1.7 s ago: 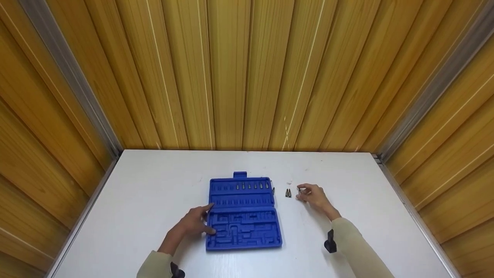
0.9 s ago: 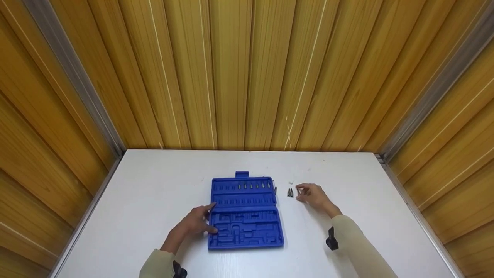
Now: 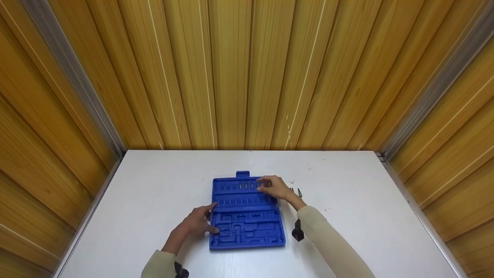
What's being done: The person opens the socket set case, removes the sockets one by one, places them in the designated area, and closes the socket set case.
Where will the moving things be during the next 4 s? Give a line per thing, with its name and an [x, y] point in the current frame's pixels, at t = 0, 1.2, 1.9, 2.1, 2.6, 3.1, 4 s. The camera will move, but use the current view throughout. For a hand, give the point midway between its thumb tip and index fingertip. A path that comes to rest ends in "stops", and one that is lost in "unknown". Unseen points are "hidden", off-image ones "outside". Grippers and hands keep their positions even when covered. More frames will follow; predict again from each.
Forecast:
small metal bit socket: [240, 186] [240, 186] [240, 184] [240, 184] [241, 183] [248, 181] [276, 182]
right hand: [262, 187] [243, 185] [243, 186] [243, 187] [244, 187] [252, 184] [279, 184]

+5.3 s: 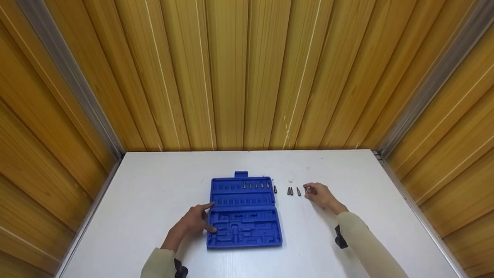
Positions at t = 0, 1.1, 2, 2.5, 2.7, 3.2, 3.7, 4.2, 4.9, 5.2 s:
small metal bit socket: [245, 185] [245, 185] [244, 185] [244, 184] [245, 184] [254, 182] [273, 183] [303, 186] [313, 191] [313, 192]
right hand: [309, 194] [260, 183] [249, 186] [248, 188] [249, 188] [257, 187] [276, 184] [305, 188] [317, 194] [316, 196]

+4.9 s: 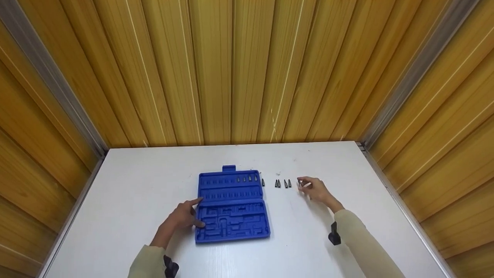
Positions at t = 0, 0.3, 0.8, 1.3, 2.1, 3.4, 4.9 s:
small metal bit socket: [239, 180] [239, 180] [239, 180] [239, 180] [239, 180] [239, 174] [296, 173]
right hand: [303, 186] [303, 187] [299, 186] [294, 177] [246, 179] [244, 178] [298, 175]

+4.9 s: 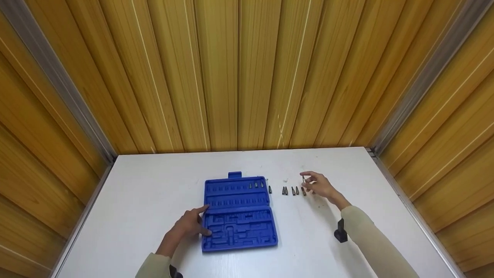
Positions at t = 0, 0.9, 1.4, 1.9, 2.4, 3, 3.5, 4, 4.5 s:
small metal bit socket: [303, 180] [312, 189] [309, 189] stops
right hand: [305, 182] [314, 193] [312, 194] [310, 189] [281, 187] [256, 185] stops

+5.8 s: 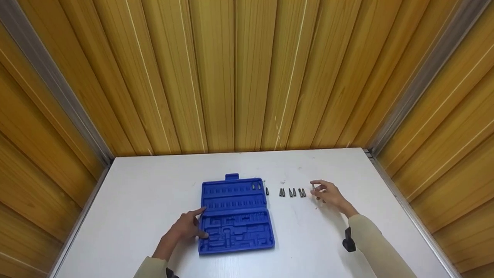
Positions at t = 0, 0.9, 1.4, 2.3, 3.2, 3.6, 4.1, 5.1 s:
right hand: [315, 190] [311, 194] [310, 188] [265, 186] [256, 187] stops

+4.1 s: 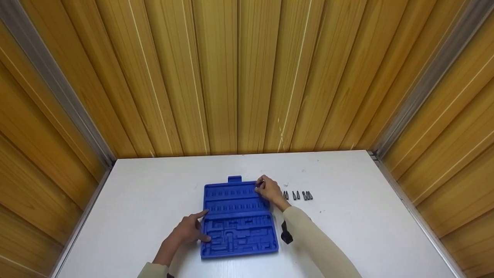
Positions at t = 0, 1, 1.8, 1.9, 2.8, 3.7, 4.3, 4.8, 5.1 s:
small metal bit socket: [258, 186] [258, 187] [292, 183] [298, 184] [318, 191] [317, 196] stops
right hand: [261, 190] [259, 190] [294, 186] [300, 186] [322, 193] [321, 194] [295, 188] [273, 188] [268, 190]

